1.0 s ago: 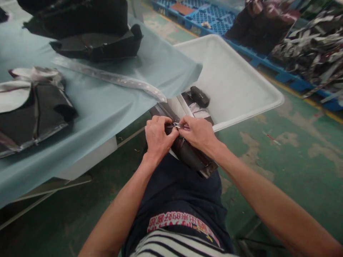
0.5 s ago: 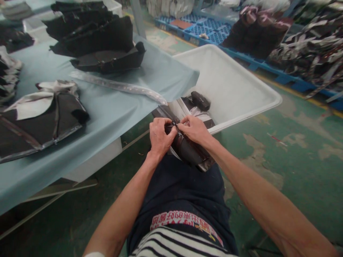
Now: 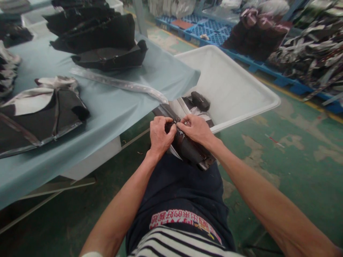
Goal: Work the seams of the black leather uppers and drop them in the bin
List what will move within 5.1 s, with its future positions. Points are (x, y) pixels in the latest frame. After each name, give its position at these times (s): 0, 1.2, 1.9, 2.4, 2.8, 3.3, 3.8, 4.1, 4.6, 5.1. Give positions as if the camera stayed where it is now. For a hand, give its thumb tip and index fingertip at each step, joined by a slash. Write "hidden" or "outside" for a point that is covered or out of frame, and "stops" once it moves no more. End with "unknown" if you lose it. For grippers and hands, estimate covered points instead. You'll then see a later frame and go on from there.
small metal thread snips: (183, 122) (184, 126) (183, 126) (182, 125) (181, 124) (176, 93) (185, 119) stops
right hand: (178, 123)/(182, 126) (185, 128)/(187, 129) (184, 129)/(186, 129) (183, 128)/(185, 128) (182, 126)/(183, 126) (173, 94)/(171, 96) (180, 124)/(182, 126) (180, 124)/(183, 125) (180, 123)/(184, 126) (179, 127)/(187, 126)

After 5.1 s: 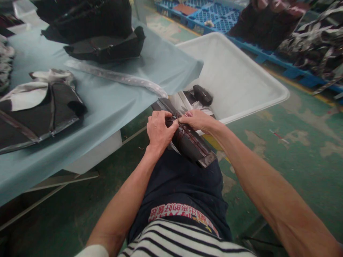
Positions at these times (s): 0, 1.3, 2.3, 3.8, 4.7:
small metal thread snips: (185, 114) (183, 122) stops
right hand: (178, 122)/(187, 122) (185, 125)/(185, 126) (184, 123)/(185, 124) stops

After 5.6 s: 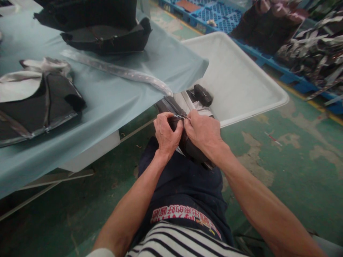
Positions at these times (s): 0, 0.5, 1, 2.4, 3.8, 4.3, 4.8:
small metal thread snips: (184, 118) (186, 115) (246, 4) (187, 113) (188, 112) (190, 111) (192, 114)
right hand: (187, 118)/(190, 120) (186, 115)/(187, 119) (224, 31)/(210, 55) (185, 116)/(187, 120) (182, 115)/(187, 120) (181, 115)/(190, 122) (182, 115)/(187, 122)

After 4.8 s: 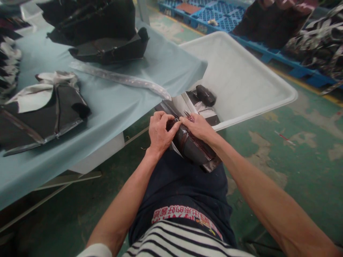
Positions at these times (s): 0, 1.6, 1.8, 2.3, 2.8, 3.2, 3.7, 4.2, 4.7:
left hand: (177, 122)/(172, 120) (173, 120)/(160, 108) (173, 120)/(160, 109) (172, 120)/(160, 110) (172, 119)/(159, 103) (172, 118)/(158, 103) (171, 118)/(159, 104) (169, 114)/(158, 100) (165, 109)/(158, 100)
right hand: (179, 118)/(184, 124) (179, 119)/(183, 123) (177, 117)/(184, 124) (176, 117)/(183, 125) (178, 116)/(183, 119) (177, 116)/(181, 116) (178, 117)/(179, 117) stops

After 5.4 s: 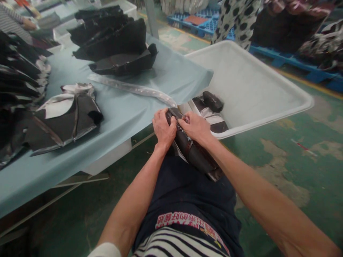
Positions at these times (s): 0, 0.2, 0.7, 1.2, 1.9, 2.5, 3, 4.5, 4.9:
small metal thread snips: (185, 118) (185, 117) (180, 114) (180, 114) (180, 115) (181, 113) (180, 112) (181, 104) (180, 112)
left hand: (171, 118)/(168, 110) (170, 118)/(167, 110) (171, 117)/(168, 110) (170, 114)/(168, 110) (167, 111)/(167, 110) (167, 108)/(166, 111) (165, 110)/(167, 109) stops
right hand: (179, 119)/(182, 121) (179, 118)/(182, 119) (177, 116)/(176, 117) (176, 116)/(176, 117) (175, 117)/(178, 115) (173, 112)/(179, 118) (172, 112)/(180, 115) (174, 102)/(177, 113) (170, 114)/(178, 116)

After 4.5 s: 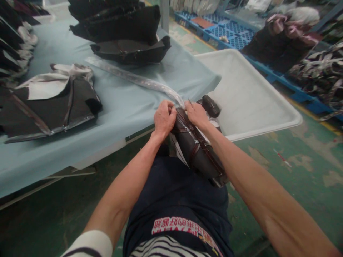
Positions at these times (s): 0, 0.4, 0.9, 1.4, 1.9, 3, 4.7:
small metal thread snips: (190, 104) (189, 112) (195, 117) (193, 122) (193, 122) (204, 134) (231, 139)
left hand: (172, 109)/(173, 108) (172, 109)/(173, 109) (172, 108)/(173, 109) (172, 107)/(174, 108) (176, 113)/(173, 106) (173, 105)/(172, 106) (208, 119)/(205, 124)
right hand: (183, 102)/(183, 113) (178, 113)/(185, 117) (183, 118)/(187, 120) (186, 125)/(189, 121) (187, 124)/(188, 121) (195, 135)/(199, 132) (232, 140)/(219, 140)

